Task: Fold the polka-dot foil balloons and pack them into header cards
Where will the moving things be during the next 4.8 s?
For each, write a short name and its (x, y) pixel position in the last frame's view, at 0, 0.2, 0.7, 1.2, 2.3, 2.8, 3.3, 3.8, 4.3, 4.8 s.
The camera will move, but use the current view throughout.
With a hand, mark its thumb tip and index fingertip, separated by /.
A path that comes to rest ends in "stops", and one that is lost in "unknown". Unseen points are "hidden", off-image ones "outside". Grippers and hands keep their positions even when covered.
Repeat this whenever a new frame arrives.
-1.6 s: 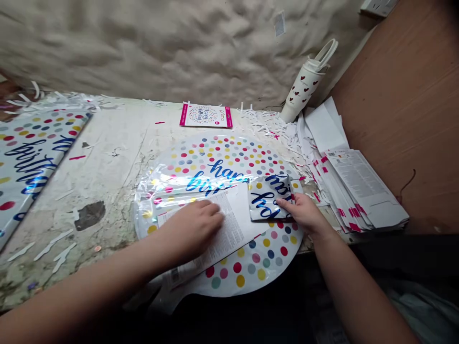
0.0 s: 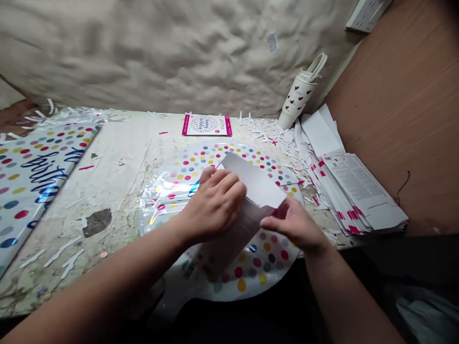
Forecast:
white and pink header card sleeve: (237, 218) (253, 191) (238, 249) (234, 254) (239, 213) (210, 216) (212, 205) (210, 202) stops
left hand: (237, 203)/(242, 200) (229, 192)/(219, 157) (219, 217)/(219, 226) (225, 232)/(223, 246) (220, 222)/(217, 199) (191, 234)/(203, 225) (211, 252)/(219, 247) (214, 240)/(215, 240) (197, 230)/(194, 225) (199, 232)/(204, 234)
right hand: (261, 212)/(259, 190) (266, 207)/(262, 195) (259, 177)/(254, 191) (228, 222)/(224, 224) (261, 229)/(251, 202) (253, 224)/(243, 221) (236, 244)/(229, 239) (232, 238)/(227, 238) (233, 232)/(223, 226) (222, 242)/(213, 230)

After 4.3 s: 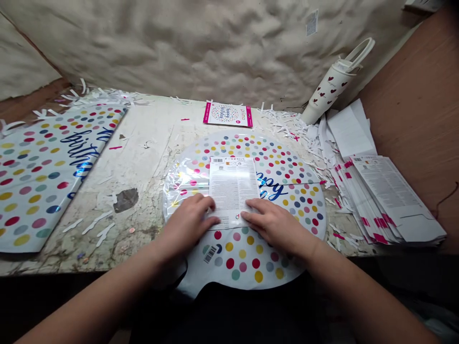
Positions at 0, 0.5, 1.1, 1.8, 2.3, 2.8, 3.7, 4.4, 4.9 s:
white and pink header card sleeve: (234, 192) (237, 189) (245, 191) (284, 191) (223, 114) (219, 110) stops
left hand: (218, 217)/(215, 212) (224, 219)/(228, 221) (228, 218)/(229, 227) (236, 203)/(246, 164) (223, 122)/(229, 120) (246, 120)/(249, 119) (243, 282)/(254, 275) (235, 282)/(243, 279) (235, 249)/(235, 250)
right hand: (252, 223)/(242, 216) (247, 231)/(237, 219) (241, 251)/(235, 230) (297, 193)/(295, 180) (313, 193)/(312, 183) (285, 257)/(275, 235) (314, 314)/(300, 293) (265, 282)/(250, 269) (264, 251)/(261, 256)

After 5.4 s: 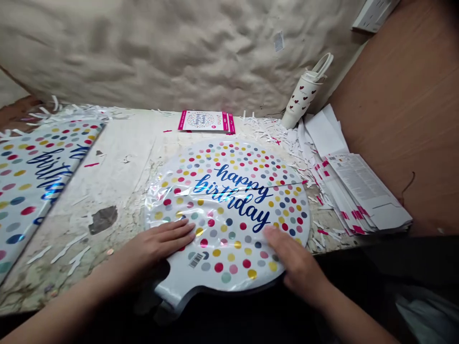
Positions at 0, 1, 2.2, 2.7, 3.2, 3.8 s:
polka-dot happy birthday foil balloon: (228, 204) (226, 175) (206, 168) (204, 168) (288, 117) (222, 225)
left hand: (166, 249)/(200, 237) (199, 219)/(199, 194) unknown
right hand: (286, 257)/(265, 232) (269, 165)/(276, 158) (170, 214)/(152, 195) (174, 201)/(178, 191) (292, 139)/(293, 132) (247, 247)/(237, 243)

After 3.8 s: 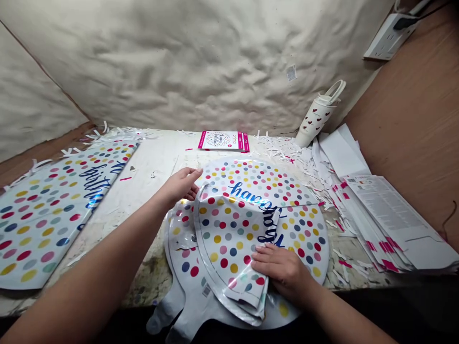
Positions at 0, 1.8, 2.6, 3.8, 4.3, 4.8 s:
polka-dot happy birthday foil balloon: (235, 244) (243, 220) (229, 241) (230, 257) (226, 241) (216, 234)
left hand: (206, 172)/(203, 176) (261, 281)/(273, 276) (242, 337)/(259, 336) (254, 248)/(261, 224) (198, 259)/(212, 237) (228, 291)/(230, 249)
right hand: (261, 272)/(251, 266) (262, 200)/(259, 204) (270, 260)/(244, 254) (267, 285)/(252, 281) (253, 212)/(257, 225) (252, 244)/(239, 233)

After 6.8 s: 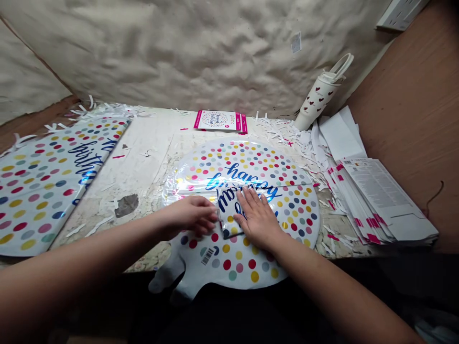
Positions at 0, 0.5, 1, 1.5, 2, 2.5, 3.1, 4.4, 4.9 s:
polka-dot happy birthday foil balloon: (235, 210) (237, 202) (269, 203) (297, 203) (290, 205) (286, 217) (279, 218) (257, 185) hidden
white and pink header card sleeve: (389, 198) (389, 198) (260, 214) (241, 224) (231, 236) (232, 238) (231, 237) (263, 179) (249, 199)
left hand: (223, 215)/(217, 216) (237, 195)/(237, 190) unknown
right hand: (236, 214)/(237, 193) (305, 183)/(323, 165) (265, 231)/(252, 215) (299, 207)/(297, 205) (296, 209)/(297, 206) (287, 222)/(285, 218) (277, 203)/(277, 207) (271, 202)/(271, 182) (277, 184)/(275, 174)

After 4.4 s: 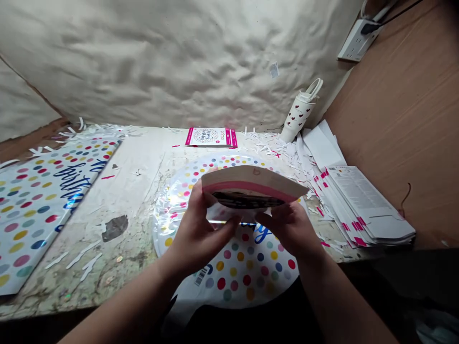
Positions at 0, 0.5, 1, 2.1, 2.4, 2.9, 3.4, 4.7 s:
white and pink header card sleeve: (250, 194) (235, 215) (243, 251) (238, 215) (227, 234) (229, 224) (229, 213) (222, 214)
left hand: (235, 217)/(223, 178) (223, 216)/(223, 195) (229, 238)/(225, 253) (227, 243)/(219, 219) (207, 261)/(221, 254) (216, 270)/(229, 261) (225, 238)/(214, 229) (213, 228)/(215, 236)
right hand: (259, 214)/(258, 196) (263, 198)/(261, 188) (233, 235)/(227, 235) (251, 241)/(239, 218) (249, 257)/(237, 251) (250, 264)/(240, 258) (246, 245)/(235, 233) (223, 236)/(226, 238)

